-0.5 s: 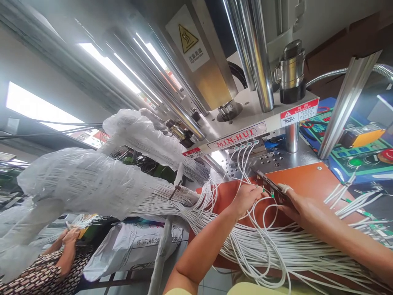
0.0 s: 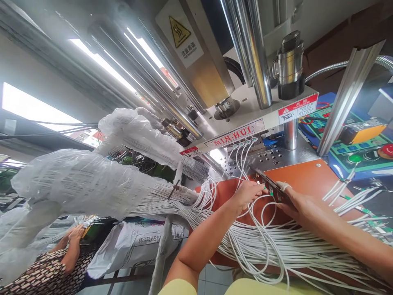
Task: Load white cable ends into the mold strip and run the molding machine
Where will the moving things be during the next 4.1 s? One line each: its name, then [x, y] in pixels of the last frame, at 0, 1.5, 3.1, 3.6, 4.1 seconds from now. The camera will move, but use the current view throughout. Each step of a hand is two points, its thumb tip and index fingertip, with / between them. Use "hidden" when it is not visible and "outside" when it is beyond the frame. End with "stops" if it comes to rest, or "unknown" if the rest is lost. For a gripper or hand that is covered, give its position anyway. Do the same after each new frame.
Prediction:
dark metal mold strip: [274, 188] [274, 186] [276, 187] [275, 187] [282, 181]
small bunch of white cables: [260, 213] [254, 206] [257, 205] [256, 205] [260, 199]
left hand: [267, 185]/[268, 194] [254, 178]/[251, 177] [258, 182]/[259, 186] [258, 182]/[260, 184] [267, 178]/[267, 180]
right hand: [280, 203]/[277, 186] [281, 199]/[277, 188] [281, 200]/[280, 188] [282, 202]/[278, 186] [290, 201]/[292, 192]

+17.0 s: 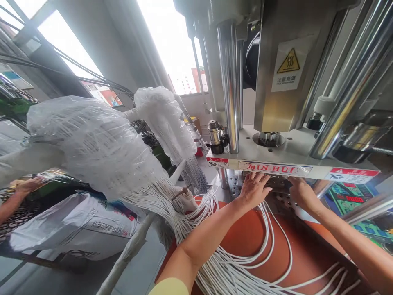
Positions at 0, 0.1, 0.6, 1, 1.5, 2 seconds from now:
dark metal mold strip: [278, 179] [277, 181] [274, 177] [275, 177] [270, 177] hidden
left hand: [271, 188]/[270, 178] [271, 188]/[270, 179] [262, 186]/[270, 180] [265, 188]/[270, 185] [267, 189]/[266, 180] [253, 201]/[253, 192]

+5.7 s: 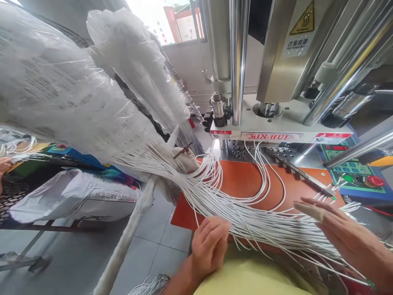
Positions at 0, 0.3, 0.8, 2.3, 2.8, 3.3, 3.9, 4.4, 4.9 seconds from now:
small bunch of white cables: hidden hidden [272, 208] [276, 207] [265, 225] [274, 220] [257, 205] [267, 191] [271, 209]
left hand: [222, 234]/[230, 227] [266, 216]/[265, 208] [266, 214]/[265, 211] [277, 218]/[273, 213] [265, 231]/[266, 230] [262, 246]/[249, 242] [220, 236]/[239, 202] [284, 195]/[282, 197] [299, 204]/[288, 202]

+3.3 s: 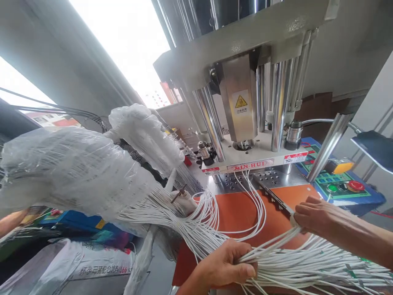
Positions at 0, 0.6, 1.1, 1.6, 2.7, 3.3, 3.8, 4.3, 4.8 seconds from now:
dark metal mold strip: [278, 201] [278, 201] [278, 201] [278, 201] [280, 196] [284, 196] stops
small bunch of white cables: [270, 245] [254, 233] [256, 216] [265, 234] [261, 225] [268, 229] [273, 236] [273, 240] [269, 222]
left hand: [255, 273]/[251, 277] [215, 269]/[235, 233] [268, 216]/[272, 219] [282, 222]/[279, 222] [272, 202]/[272, 207] [284, 213]/[283, 215] [281, 220]/[286, 222] [278, 219]/[286, 219] [276, 197]/[277, 204]
right hand: [294, 227]/[305, 230] [282, 208]/[279, 216] [284, 202]/[270, 180] [273, 200]/[258, 194] [294, 211]/[286, 202] unknown

